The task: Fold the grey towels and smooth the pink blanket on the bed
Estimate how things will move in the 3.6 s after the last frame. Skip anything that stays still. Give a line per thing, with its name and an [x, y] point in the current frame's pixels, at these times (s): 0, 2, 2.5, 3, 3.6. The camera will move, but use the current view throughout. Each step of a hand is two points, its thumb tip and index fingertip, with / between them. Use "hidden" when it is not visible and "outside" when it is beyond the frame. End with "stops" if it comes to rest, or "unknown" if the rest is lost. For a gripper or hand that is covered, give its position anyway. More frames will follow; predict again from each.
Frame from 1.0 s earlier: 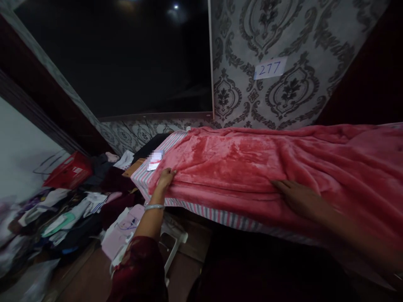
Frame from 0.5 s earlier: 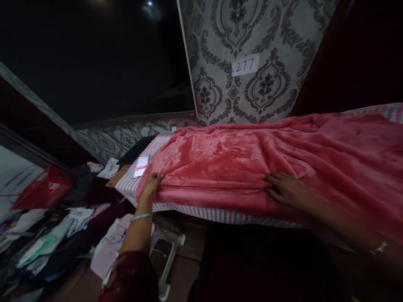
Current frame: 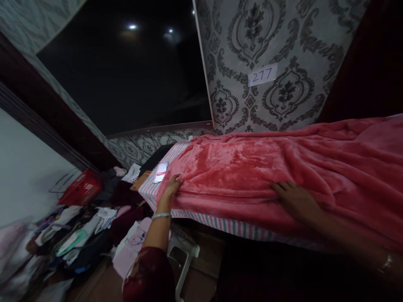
pink fleece blanket: [299, 174] [292, 174] [285, 171] [289, 176] [289, 174]
left hand: [185, 177]/[182, 175] [193, 155]/[190, 151] [186, 182]/[181, 176] [184, 186]/[181, 176] [184, 188]/[176, 181]

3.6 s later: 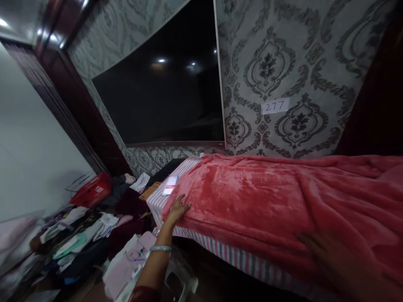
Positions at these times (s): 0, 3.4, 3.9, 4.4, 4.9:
pink fleece blanket: [305, 206] [295, 202] [285, 200] [285, 200] [286, 206]
left hand: [192, 204]/[185, 195] [193, 164]/[191, 164] [190, 175]/[187, 177] [175, 191]/[174, 192] [175, 196]/[171, 197]

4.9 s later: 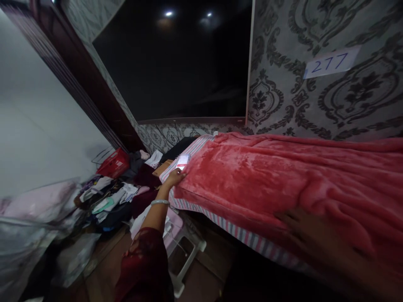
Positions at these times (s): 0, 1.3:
pink fleece blanket: [318, 195] [260, 175]
right hand: [297, 231]/[277, 221] [219, 147]/[222, 150]

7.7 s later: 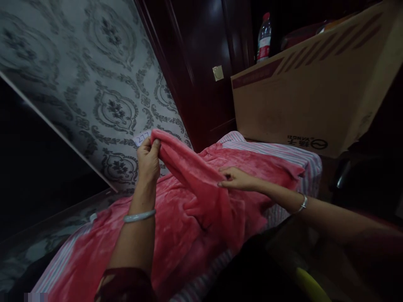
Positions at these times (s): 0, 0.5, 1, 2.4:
left hand: [159, 138]/[159, 139] [149, 204]/[148, 206] [200, 254]/[204, 237] [211, 220]/[215, 217]
right hand: [217, 182]/[224, 182] [198, 226]/[193, 230] [228, 221]/[225, 224] [224, 226]/[222, 210]

